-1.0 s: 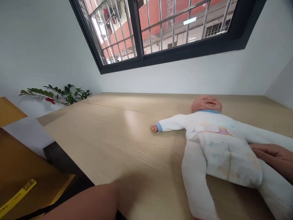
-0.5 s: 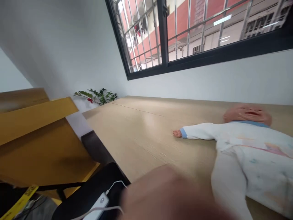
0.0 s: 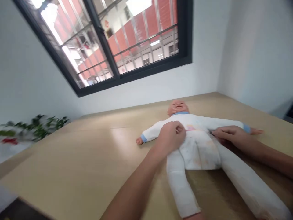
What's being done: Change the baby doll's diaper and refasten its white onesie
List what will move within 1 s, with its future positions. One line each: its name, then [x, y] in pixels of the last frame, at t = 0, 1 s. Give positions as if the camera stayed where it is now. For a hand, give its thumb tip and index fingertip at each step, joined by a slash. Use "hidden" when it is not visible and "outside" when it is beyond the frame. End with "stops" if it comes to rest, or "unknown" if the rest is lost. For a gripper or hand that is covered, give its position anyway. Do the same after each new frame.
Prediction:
left hand: [183, 131]/[184, 133] [181, 128]/[179, 131]

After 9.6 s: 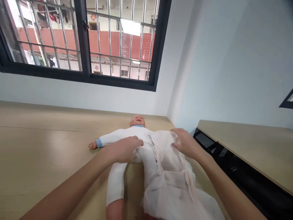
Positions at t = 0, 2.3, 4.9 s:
white patterned diaper: [173, 177] outside [137, 174]
left hand: [134, 156]/[143, 149] [145, 153]/[155, 147] [128, 154]/[137, 153]
right hand: [176, 145]/[172, 136] outside [160, 149]/[159, 151]

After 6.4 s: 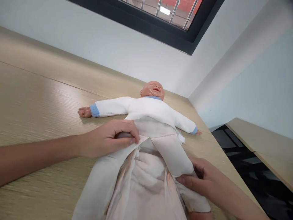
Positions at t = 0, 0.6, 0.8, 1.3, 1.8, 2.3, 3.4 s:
left hand: [135, 139]/[138, 144] [134, 138]/[137, 142] [135, 139]/[137, 142] [135, 138]/[137, 141] [134, 138]/[137, 142] [134, 138]/[137, 141] [126, 125]/[127, 128]
right hand: [177, 179]/[175, 176] [188, 163]/[190, 175] [192, 157]/[198, 172] [198, 174]/[205, 185] [189, 172]/[203, 182] [192, 171]/[191, 172] [184, 159]/[182, 148]

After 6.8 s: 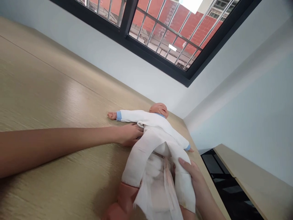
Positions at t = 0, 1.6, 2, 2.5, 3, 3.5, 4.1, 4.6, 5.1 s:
white patterned diaper: [157, 186] [156, 179] [152, 177] [154, 178] [156, 179] [158, 196] [151, 189] [147, 186] [141, 171]
left hand: [143, 141]/[146, 139] [140, 140]/[146, 137] [137, 144]/[147, 145] unknown
right hand: [180, 157]/[174, 153] [183, 162]/[177, 153] [171, 160]/[166, 153] [182, 166]/[175, 155] [177, 169]/[172, 158] [174, 173]/[169, 173] [168, 191]/[166, 196] unknown

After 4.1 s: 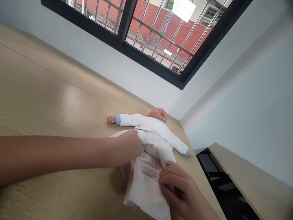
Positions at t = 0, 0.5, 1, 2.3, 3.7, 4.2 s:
white patterned diaper: [146, 183] [143, 183] [138, 168] [142, 174] [145, 172] [148, 173]

